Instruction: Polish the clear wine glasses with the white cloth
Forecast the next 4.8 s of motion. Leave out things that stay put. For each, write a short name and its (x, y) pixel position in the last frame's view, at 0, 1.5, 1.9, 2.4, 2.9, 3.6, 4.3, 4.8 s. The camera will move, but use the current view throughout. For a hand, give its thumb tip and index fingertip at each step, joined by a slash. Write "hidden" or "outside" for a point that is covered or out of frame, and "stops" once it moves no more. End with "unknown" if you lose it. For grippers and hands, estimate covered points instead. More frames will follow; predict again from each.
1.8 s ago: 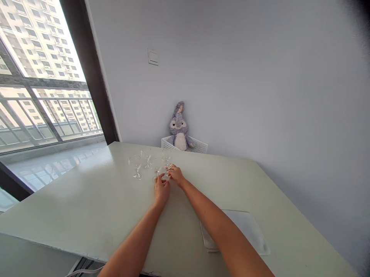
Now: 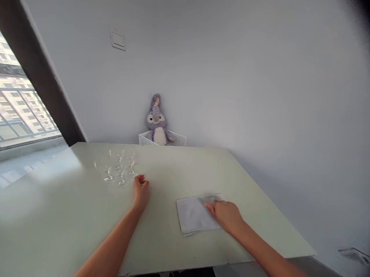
white cloth: (199, 213) (225, 171) (213, 202) (182, 186) (201, 183) (198, 188) (199, 179) (208, 174)
clear wine glass: (120, 175) (120, 175) (120, 175) (120, 175) (120, 175) (165, 177) stops
left hand: (146, 182)/(143, 177) (147, 182)/(145, 177) (148, 182)/(146, 177) (128, 181)/(128, 180) (115, 179)/(121, 176) (161, 173)/(164, 172) (165, 172)/(165, 170) (164, 172)/(162, 170)
right hand: (206, 203)/(213, 209) (220, 172)/(224, 166) (210, 208)/(206, 190) (172, 185)/(176, 174) (195, 180)/(198, 174) (195, 176)/(196, 176) (211, 170)/(203, 169) (221, 170)/(210, 163)

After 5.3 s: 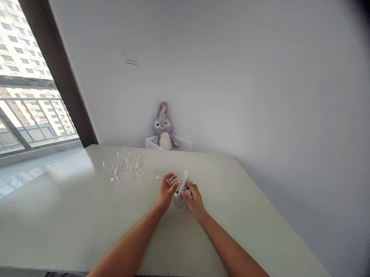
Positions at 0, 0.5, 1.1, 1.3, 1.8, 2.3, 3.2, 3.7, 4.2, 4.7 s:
white cloth: (183, 191) (193, 189) (195, 193) (186, 199) (186, 205) (185, 202) (188, 198) (193, 187) (187, 183) (190, 182)
clear wine glass: (169, 180) (167, 182) (169, 182) (170, 182) (180, 184) (180, 185) (184, 185) (184, 190) (179, 187) (187, 186)
left hand: (177, 183)/(173, 176) (180, 187)/(172, 176) (177, 184)/(171, 176) (176, 183)/(173, 177) (183, 189)/(184, 178) (184, 190)/(186, 179) (180, 186)/(181, 179) (181, 195)/(180, 192) (175, 194)/(176, 197) (185, 191)/(184, 184)
right hand: (184, 191)/(183, 183) (200, 182)/(195, 183) (202, 182)/(197, 184) (185, 193)/(181, 197) (190, 188)/(184, 189) (190, 187)/(185, 193) (185, 192)/(185, 196) (196, 195)/(191, 196) (183, 200)/(179, 187) (198, 181)/(191, 181)

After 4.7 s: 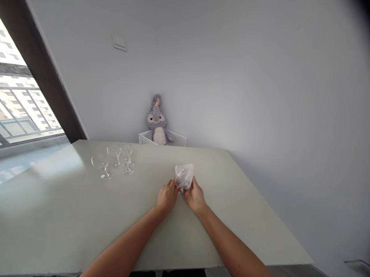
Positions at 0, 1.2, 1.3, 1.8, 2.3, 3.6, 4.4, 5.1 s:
white cloth: (184, 177) (161, 206) (161, 206) (161, 206) (161, 206) (187, 186) (177, 183) (170, 188)
clear wine glass: (182, 181) (144, 168) (158, 175) (205, 158) (214, 157) stops
clear wine glass: (128, 165) (128, 165) (128, 165) (128, 165) (128, 165) (155, 163) (171, 176) (167, 177)
left hand: (179, 186)/(178, 179) (154, 170)/(141, 162) (165, 177)/(153, 166) (170, 180)/(168, 171) (164, 174)/(163, 171) (151, 164)/(153, 162) (175, 181)/(175, 170) (173, 179)/(174, 169)
right hand: (192, 176)/(185, 176) (172, 195)/(169, 189) (171, 185)/(169, 179) (202, 161)/(202, 163) (212, 162)/(214, 161) (199, 168)/(196, 168) (180, 179)/(176, 178) (174, 187)/(169, 183)

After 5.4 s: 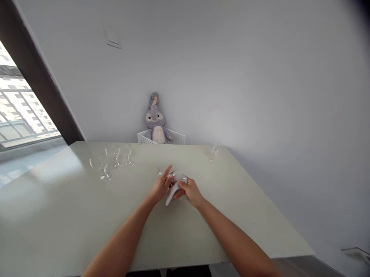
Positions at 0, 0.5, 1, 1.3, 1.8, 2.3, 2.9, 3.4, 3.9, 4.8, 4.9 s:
white cloth: (175, 189) (177, 185) (180, 181) (193, 168) (186, 173) (184, 175) (181, 180) (164, 199) stops
clear wine glass: (171, 177) (173, 180) (174, 180) (166, 166) (179, 178) (182, 174) (171, 176) (145, 170) (189, 171) (219, 159) (220, 160)
left hand: (171, 176)/(172, 167) (172, 180)/(179, 172) (173, 184)/(174, 174) (163, 174)/(162, 169) (177, 185)/(176, 183) (176, 180)/(178, 175) (176, 176)/(168, 167) (154, 168)/(134, 162) (184, 189)/(174, 170) (166, 174)/(160, 166) (159, 172)/(153, 165)
right hand: (178, 181)/(174, 181) (185, 176)/(184, 177) (181, 188)/(179, 186) (192, 174)/(188, 167) (187, 174)/(182, 172) (193, 172)/(183, 171) (178, 184)/(176, 178) (168, 195)/(169, 194) (188, 175)/(187, 175) (217, 166)/(218, 166) (219, 168)/(221, 167)

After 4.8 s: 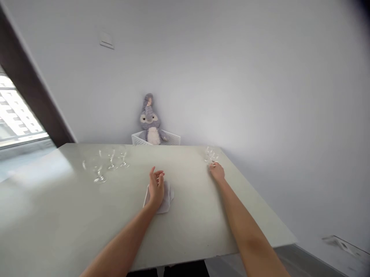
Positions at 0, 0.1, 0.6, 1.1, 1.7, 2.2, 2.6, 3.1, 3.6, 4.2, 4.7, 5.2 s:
white cloth: (161, 198) (161, 198) (161, 198) (157, 196) (180, 183) (174, 187) (174, 185) (174, 186) (178, 184) (184, 183) (177, 177) (180, 177)
clear wine glass: (123, 159) (123, 159) (123, 159) (121, 158) (167, 171) (169, 178) (167, 181) (167, 180) (168, 180) (174, 171) (171, 172) (180, 177)
left hand: (162, 175)/(156, 167) (155, 173)/(149, 166) (112, 158)/(119, 158) (113, 156)/(121, 154) (167, 171)/(167, 164) (176, 185)/(175, 172) (168, 175)/(173, 176) (167, 174)/(172, 174) (167, 178)/(171, 175) (164, 178)/(165, 174) (165, 181)/(167, 186) (170, 182)/(173, 175)
right hand: (211, 166)/(212, 166) (213, 167)/(214, 167) (171, 186)/(169, 187) (156, 207)/(156, 211) (187, 173)/(182, 173) (179, 177)/(171, 183) (170, 190)/(166, 189) (171, 187)/(167, 184) (170, 189)/(169, 190) (189, 170)/(186, 174) (177, 181)/(173, 174) (187, 170)/(183, 174)

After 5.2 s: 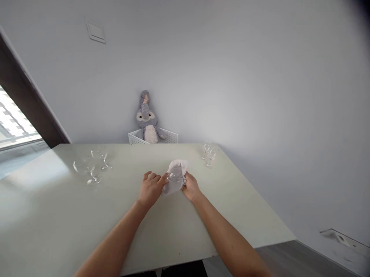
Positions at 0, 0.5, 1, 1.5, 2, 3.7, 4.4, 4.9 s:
white cloth: (175, 176) (172, 174) (176, 176) (157, 214) (172, 179) (162, 204) (156, 197) (175, 172)
clear wine glass: (175, 176) (171, 172) (171, 170) (157, 182) (151, 174) hidden (195, 153) (195, 153)
clear wine glass: (87, 170) (87, 170) (87, 170) (87, 170) (87, 170) (87, 170) (86, 172) (136, 165)
left hand: (166, 181)/(169, 174) (165, 181)/(167, 171) (172, 182)/(165, 166) (149, 175)/(164, 171) (152, 169)/(150, 167) (165, 176)/(163, 172) (77, 178)/(89, 173) (130, 164)/(131, 163)
right hand: (182, 169)/(179, 173) (173, 179)/(168, 175) (176, 179)/(175, 181) (168, 191)/(164, 196) (171, 186)/(169, 183) unknown

